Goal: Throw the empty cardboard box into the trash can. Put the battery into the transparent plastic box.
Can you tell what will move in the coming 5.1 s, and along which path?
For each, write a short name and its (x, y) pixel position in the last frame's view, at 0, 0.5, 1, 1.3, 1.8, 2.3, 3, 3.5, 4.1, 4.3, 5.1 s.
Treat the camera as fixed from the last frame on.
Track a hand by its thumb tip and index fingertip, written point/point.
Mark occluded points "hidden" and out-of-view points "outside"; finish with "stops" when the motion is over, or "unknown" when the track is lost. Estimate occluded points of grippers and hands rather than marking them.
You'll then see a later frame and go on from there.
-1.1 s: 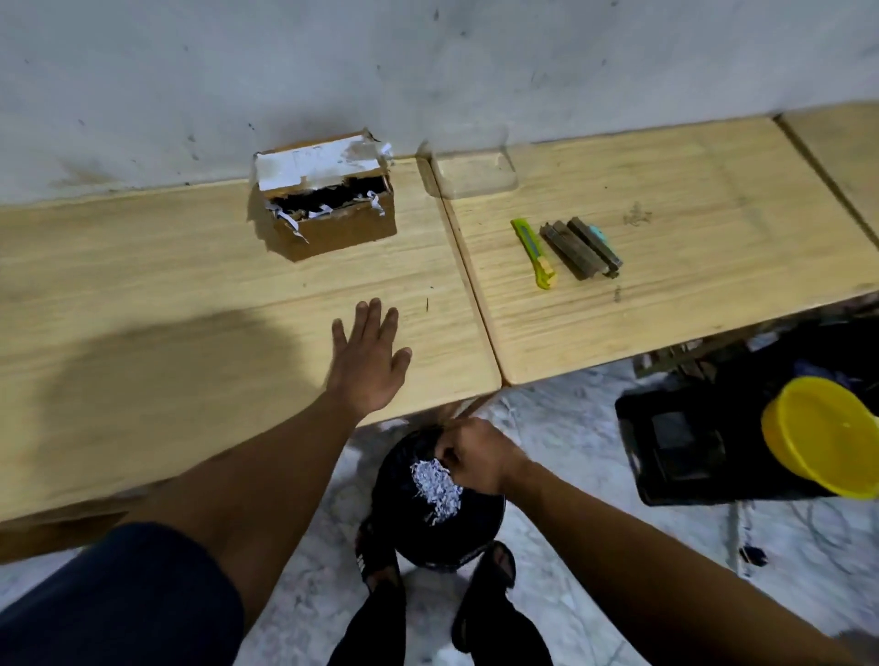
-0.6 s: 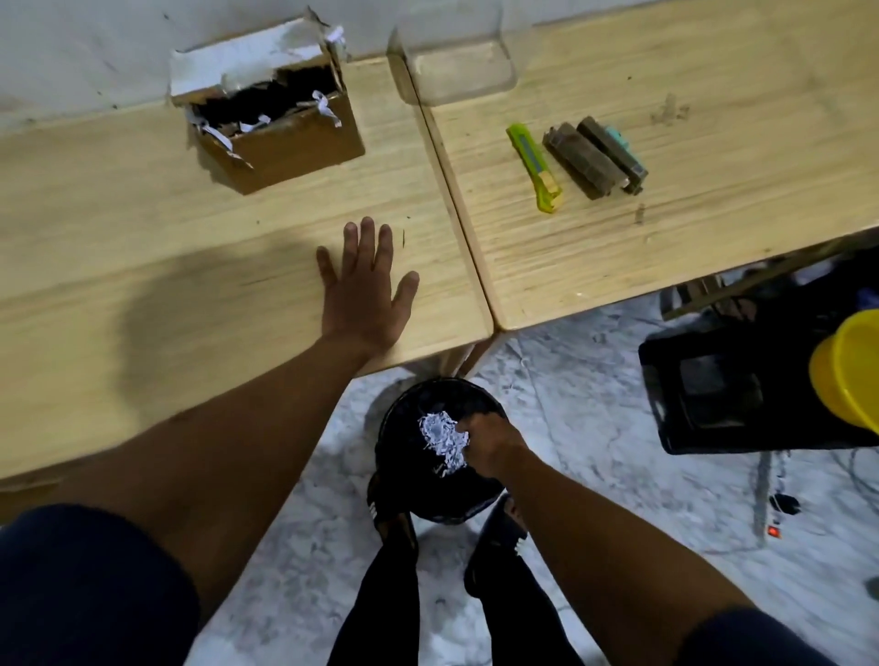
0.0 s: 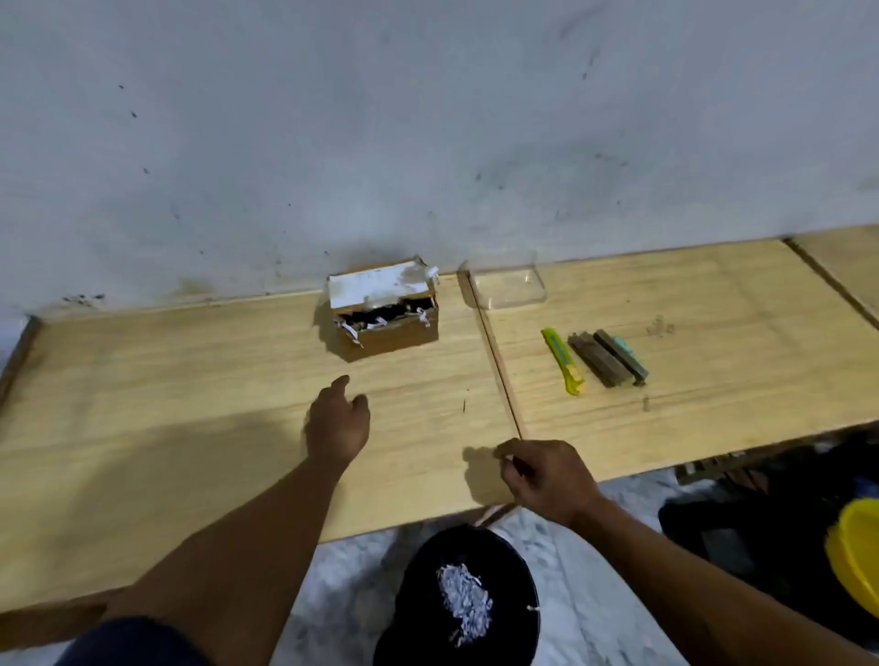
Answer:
cardboard box with white label: (385, 309) (384, 305) (382, 306) (409, 312) (500, 438) (533, 627) (474, 619) (474, 619) hidden hidden hidden
bunch of dark gray batteries: (608, 358) (608, 358) (608, 358) (608, 358) (608, 358) (608, 358) (608, 358) (608, 358) (599, 348) (597, 346) (501, 276)
left hand: (360, 397)/(347, 379) (328, 268)/(335, 290) (346, 278)/(348, 287) (368, 285)/(370, 293) (468, 396)/(457, 405) (510, 598)/(495, 601) (474, 588)/(465, 594) (544, 443)/(546, 456) (467, 348)/(440, 331) (469, 349)/(442, 324) (471, 254)/(473, 258)
right hand: (508, 461)/(497, 455) (420, 266)/(445, 260) (400, 265)/(412, 273) (433, 275)/(442, 288) (536, 400)/(548, 418) (571, 612)/(600, 605) (534, 605)/(548, 574) (590, 423)/(595, 402) (581, 344)/(603, 323) (582, 347)/(602, 323) (500, 276)/(491, 256)

